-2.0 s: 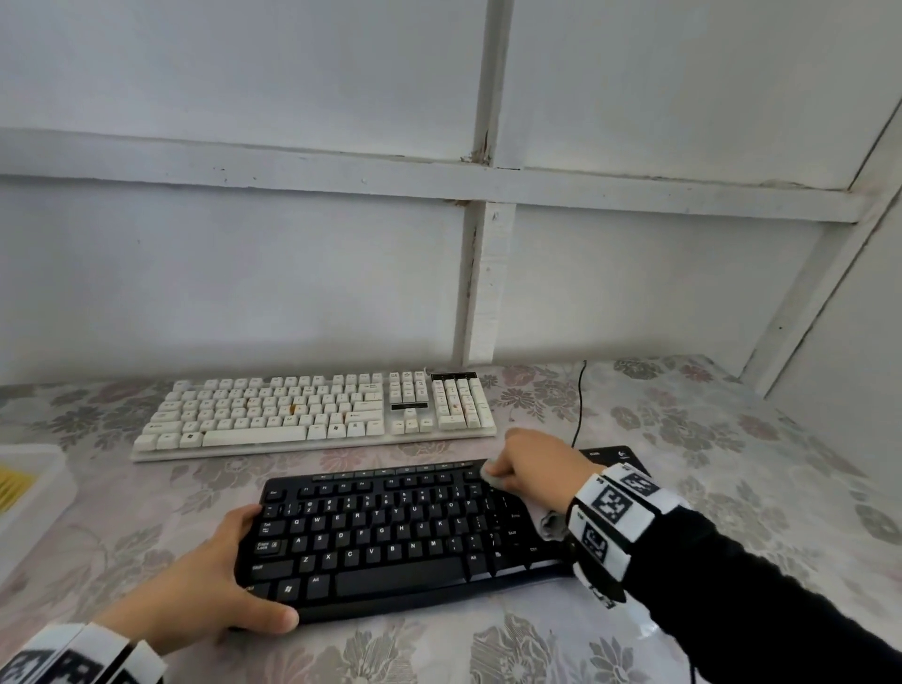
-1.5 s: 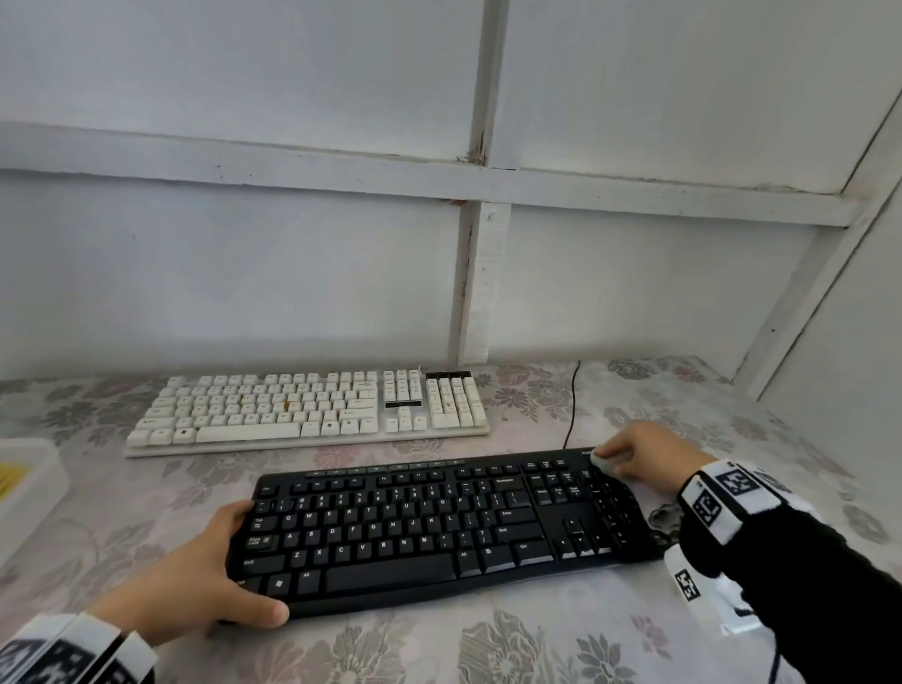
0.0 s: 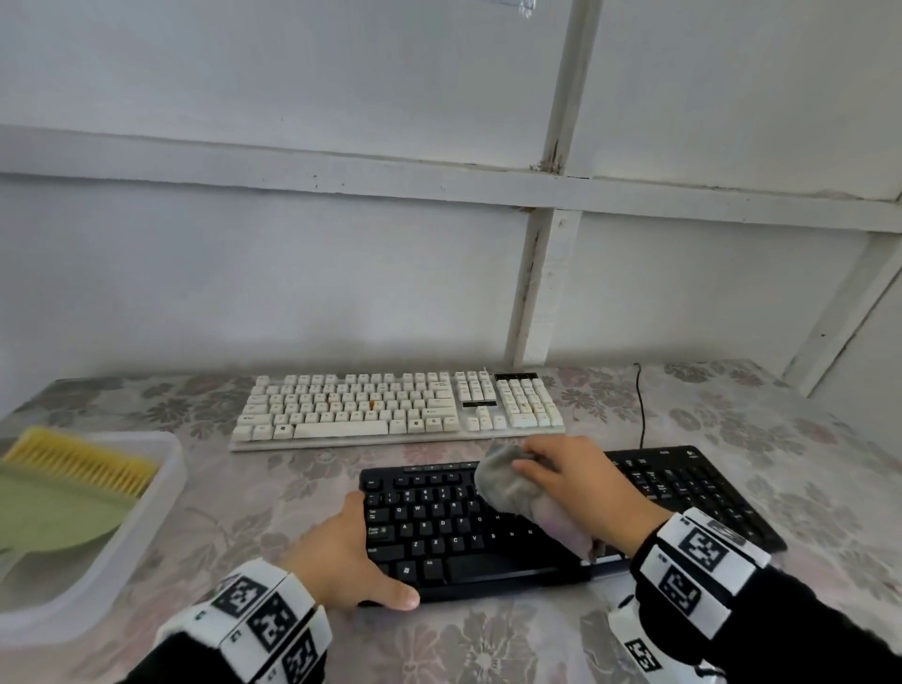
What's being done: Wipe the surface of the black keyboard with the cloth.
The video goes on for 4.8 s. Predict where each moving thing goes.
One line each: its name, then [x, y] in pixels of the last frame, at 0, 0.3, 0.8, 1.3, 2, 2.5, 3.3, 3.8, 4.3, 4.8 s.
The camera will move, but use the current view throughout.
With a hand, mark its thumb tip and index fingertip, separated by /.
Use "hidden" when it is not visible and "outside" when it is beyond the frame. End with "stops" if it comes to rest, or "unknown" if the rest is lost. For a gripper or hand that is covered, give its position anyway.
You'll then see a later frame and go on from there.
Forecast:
grey cleaning cloth: [524, 498] [515, 506] [508, 512] [504, 525] [420, 516] [455, 508] [529, 510] [429, 519] [534, 522] [615, 512]
left hand: [420, 593]/[387, 496] [420, 594]/[387, 499] [420, 594]/[389, 496] [418, 595]/[387, 496] [407, 599]/[389, 483] [407, 595]/[382, 489] [403, 598]/[386, 491] [402, 598]/[379, 493] [402, 599]/[383, 491] [403, 607]/[379, 492]
right hand: [510, 460]/[519, 476] [521, 463]/[487, 457] [491, 504]/[487, 438] [488, 504]/[490, 499] [428, 493]/[424, 504] [415, 462]/[437, 492] [492, 469]/[511, 491] [421, 493]/[432, 488] [514, 487]/[519, 492] [583, 471]/[603, 495]

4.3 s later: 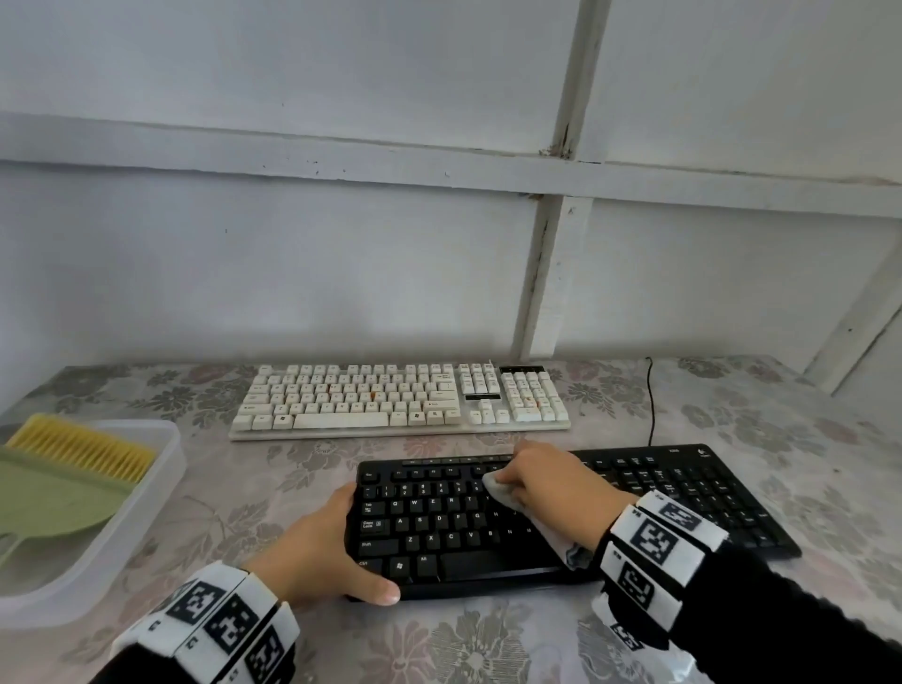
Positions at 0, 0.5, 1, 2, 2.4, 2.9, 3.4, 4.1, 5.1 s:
grey cleaning cloth: [536, 519] [620, 511] [565, 513] [625, 505] [662, 506] [730, 498] [691, 477] [764, 487] [634, 483]
left hand: [397, 595]/[381, 484] [397, 603]/[378, 485] [396, 602]/[377, 483] [404, 612]/[377, 483] stops
right hand: [516, 483]/[521, 489] [587, 468]/[608, 493] [519, 471]/[544, 494] [583, 464]/[610, 490] [626, 468]/[615, 467] [696, 460]/[708, 468] [644, 446]/[638, 440] [713, 451]/[716, 460] [578, 446]/[569, 443]

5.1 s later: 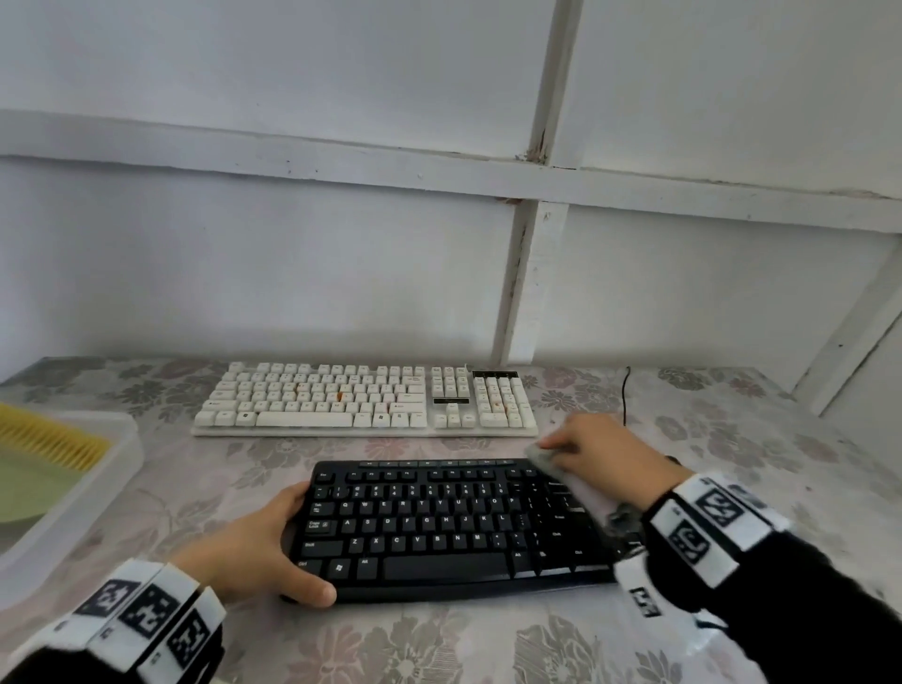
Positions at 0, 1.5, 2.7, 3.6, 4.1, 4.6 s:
grey cleaning cloth: [584, 492] [357, 537] [450, 546] [610, 537] [534, 535] [496, 539]
right hand: [530, 453]/[524, 449] [341, 503]/[359, 516] [403, 498]/[423, 519] [566, 495]/[596, 526] [486, 497]/[485, 500] [459, 499]/[440, 491]

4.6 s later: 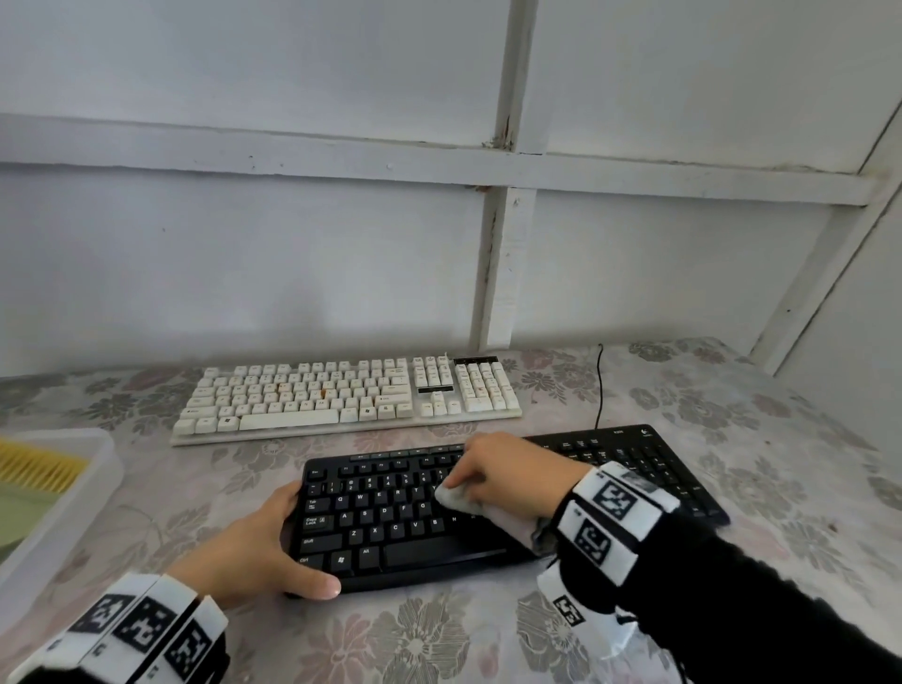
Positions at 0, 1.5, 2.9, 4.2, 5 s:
grey cleaning cloth: [493, 516] [627, 489] [692, 479] [479, 536] [397, 545]
right hand: [455, 482]/[436, 476] [590, 459]/[589, 466] [668, 452]/[686, 471] [448, 491]/[428, 495] [355, 510]/[362, 514]

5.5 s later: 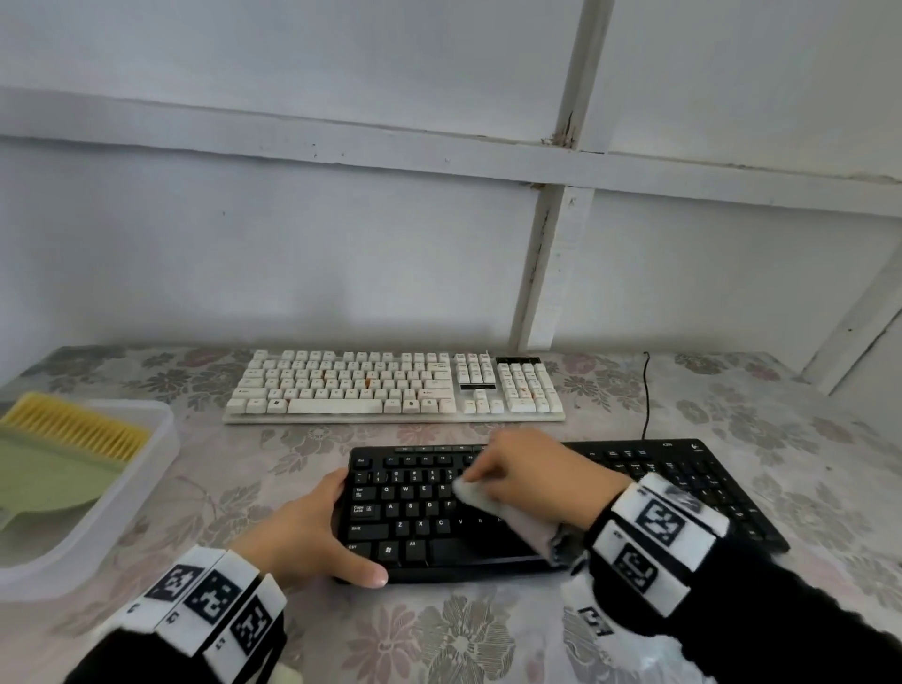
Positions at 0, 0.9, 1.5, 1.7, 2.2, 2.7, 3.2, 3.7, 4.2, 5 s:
grey cleaning cloth: [517, 520] [532, 542] [660, 530] [556, 527] [653, 535] [546, 547] [714, 531] [759, 528] [756, 528] [752, 519]
right hand: [457, 482]/[449, 478] [497, 487]/[472, 485] [610, 480]/[618, 493] [504, 481]/[504, 487] [605, 493]/[608, 506] [508, 497]/[488, 501] [683, 495]/[708, 509] [708, 488]/[717, 500] [704, 486]/[695, 494] [698, 475]/[689, 473]

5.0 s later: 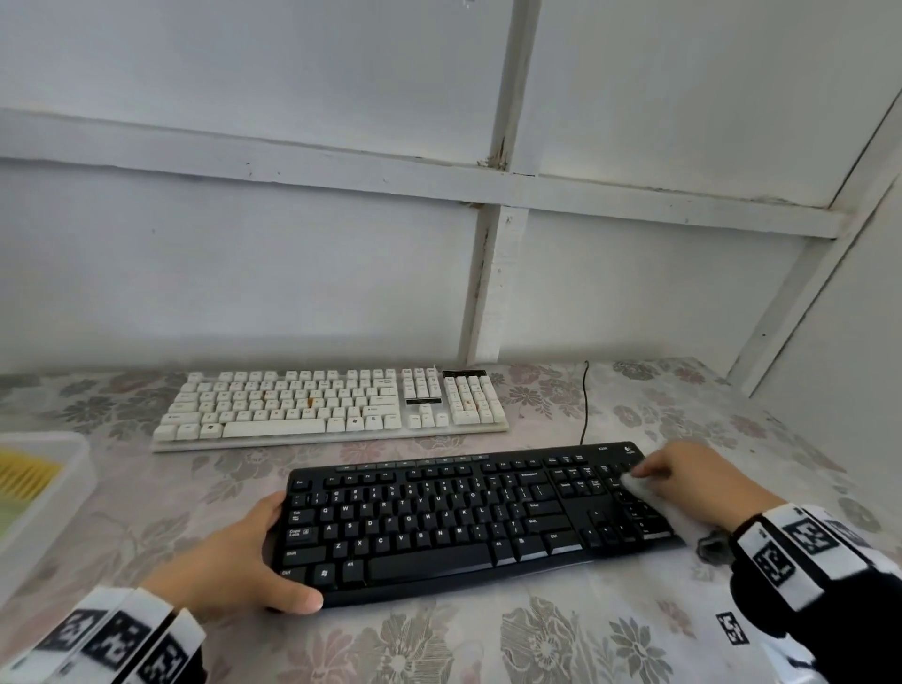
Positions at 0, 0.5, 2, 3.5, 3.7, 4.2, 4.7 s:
grey cleaning cloth: [672, 513] [329, 583] [490, 550] [487, 562] [538, 556] [559, 530] [596, 549]
right hand: [625, 475]/[618, 474] [287, 544]/[275, 543] [462, 522]/[438, 525] [450, 519]/[424, 516] [499, 515]/[475, 512] [505, 495]/[496, 494] [562, 513]/[555, 522]

